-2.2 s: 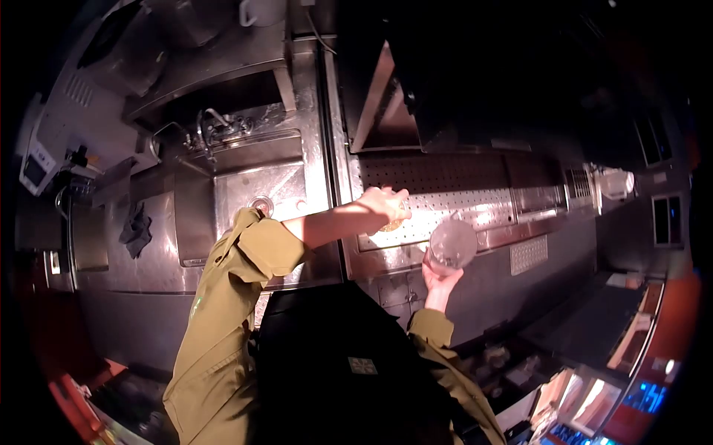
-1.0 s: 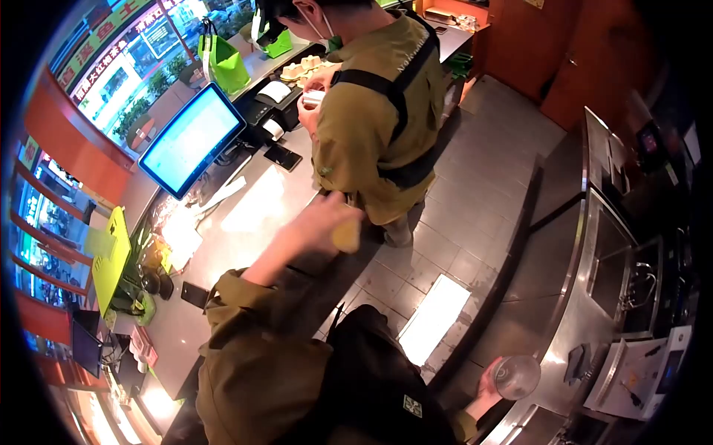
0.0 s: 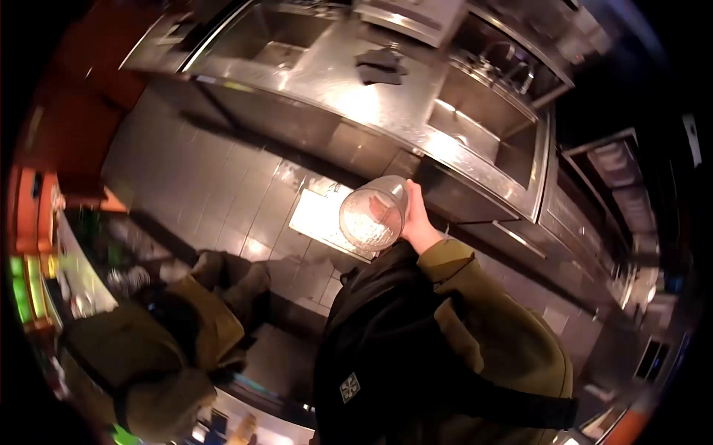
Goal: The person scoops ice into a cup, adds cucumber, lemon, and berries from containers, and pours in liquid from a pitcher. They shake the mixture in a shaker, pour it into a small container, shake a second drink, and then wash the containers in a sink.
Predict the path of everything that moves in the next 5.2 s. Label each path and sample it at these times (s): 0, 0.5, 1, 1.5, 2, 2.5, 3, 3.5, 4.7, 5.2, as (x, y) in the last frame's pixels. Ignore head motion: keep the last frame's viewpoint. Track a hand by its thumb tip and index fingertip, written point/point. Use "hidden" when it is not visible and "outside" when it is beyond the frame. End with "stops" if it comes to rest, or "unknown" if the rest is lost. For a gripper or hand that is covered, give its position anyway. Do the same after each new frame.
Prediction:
clear plastic shaker cup: (374, 214) (484, 119) (500, 115) (501, 121) (490, 125) (491, 136) (488, 122) (510, 128) (499, 110) (499, 113)
left hand: (246, 428)/(223, 424) (510, 127)/(484, 87) (511, 124)/(499, 102) (502, 128)/(497, 107) (474, 112)/(467, 100) (475, 111)/(469, 104) (481, 117)/(474, 116) (508, 103)/(502, 105) (500, 110)/(492, 108) (499, 106)/(497, 115)
right hand: (408, 178)/(383, 183) (497, 125)/(480, 127) (518, 98)/(519, 90) (512, 115)/(509, 113) (505, 127)/(499, 120) (505, 137)/(500, 128) (502, 129)/(501, 120) (510, 131)/(507, 130) (516, 107)/(509, 107) (502, 119)/(515, 112)

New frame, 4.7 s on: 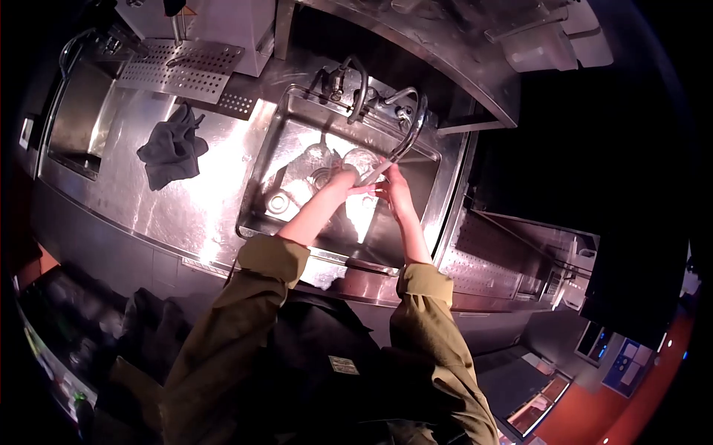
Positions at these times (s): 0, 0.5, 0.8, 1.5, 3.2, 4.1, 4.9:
clear plastic shaker cup: (362, 168) (365, 171) (359, 176) (353, 200) (514, 261) (502, 252) (502, 252)
clear plastic shaker cup: (342, 218) (342, 218) (342, 218) hidden (349, 203) (363, 183) (364, 198)
left hand: (361, 174)/(354, 160) (361, 165)/(361, 173) (322, 172)/(322, 169) (368, 228)/(359, 185) (349, 212)/(352, 204) (353, 203)/(365, 191) (360, 174)/(355, 168)
right hand: (390, 168)/(380, 161) (359, 194)/(390, 169) (351, 193)/(376, 177) (367, 195)/(337, 202) (507, 252)/(520, 262) (401, 234)/(390, 232) (390, 201)/(365, 191)

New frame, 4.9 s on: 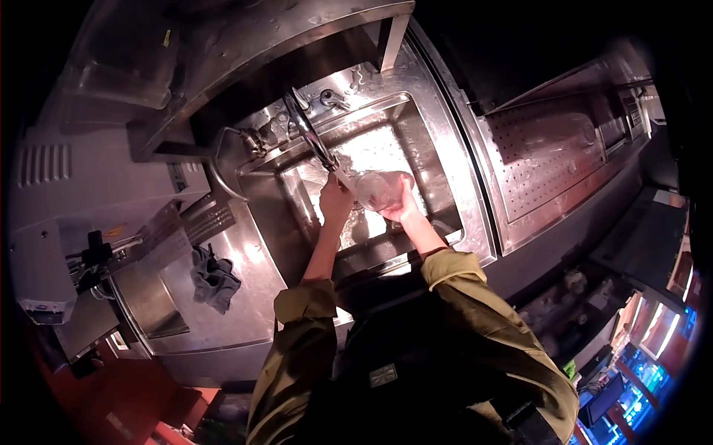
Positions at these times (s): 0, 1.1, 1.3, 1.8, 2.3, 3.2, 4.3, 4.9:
clear plastic shaker cup: (377, 191) (361, 198) (375, 187) (352, 182) (345, 179) (473, 177) (551, 144) (551, 144)
clear domed shaker lid: (330, 229) (330, 229) (330, 229) (330, 229) (330, 229) (323, 223) (362, 207) (369, 202)
left hand: (349, 180)/(343, 177) (378, 210)/(344, 189) (387, 202)/(360, 178) (317, 226)/(314, 219) (326, 232)/(323, 223) (323, 239)/(309, 225) (371, 211)/(364, 206) (374, 218)/(381, 212)
right hand: (402, 173)/(376, 182) (370, 216)/(379, 180) (372, 204)/(384, 175) (376, 175)/(355, 183) (357, 176)/(339, 171) (456, 204)/(498, 160) (548, 170)/(566, 167) (375, 210)/(372, 194)

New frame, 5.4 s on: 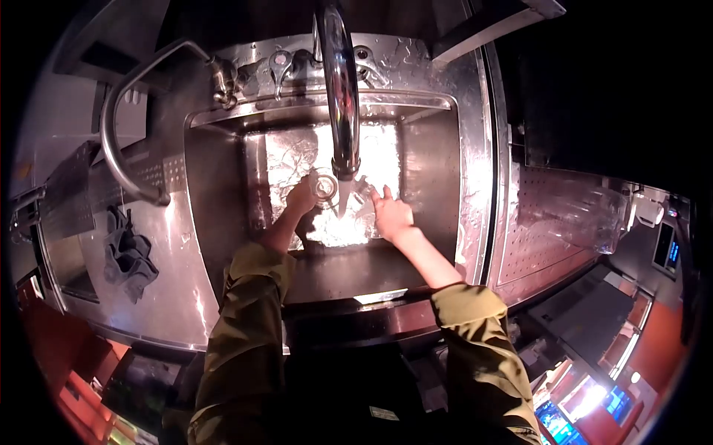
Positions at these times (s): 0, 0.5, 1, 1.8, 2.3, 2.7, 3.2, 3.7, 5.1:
clear domed shaker lid: (363, 198) (365, 120) (361, 132) (440, 235) (616, 272) (615, 208) (612, 205) (612, 205) hidden
clear domed shaker lid: hidden (322, 191) (345, 201) (301, 227) (250, 259) (477, 305) (609, 238) hidden hidden
left hand: (316, 191)/(311, 174) (333, 208)/(327, 193) (343, 214)/(334, 184) (316, 244)/(273, 205) (271, 271)/(224, 247) (472, 324)/(479, 272) (598, 248)/(623, 243) (571, 266)/(606, 247) (315, 212)/(299, 213)
right hand: (385, 212)/(377, 192) (392, 110)/(380, 94) (393, 132)/(383, 108) (514, 233)/(467, 209) (612, 304)/(653, 288) (616, 219)/(643, 217) (563, 296)/(580, 284) (501, 288)/(512, 269) (346, 225)/(344, 216)

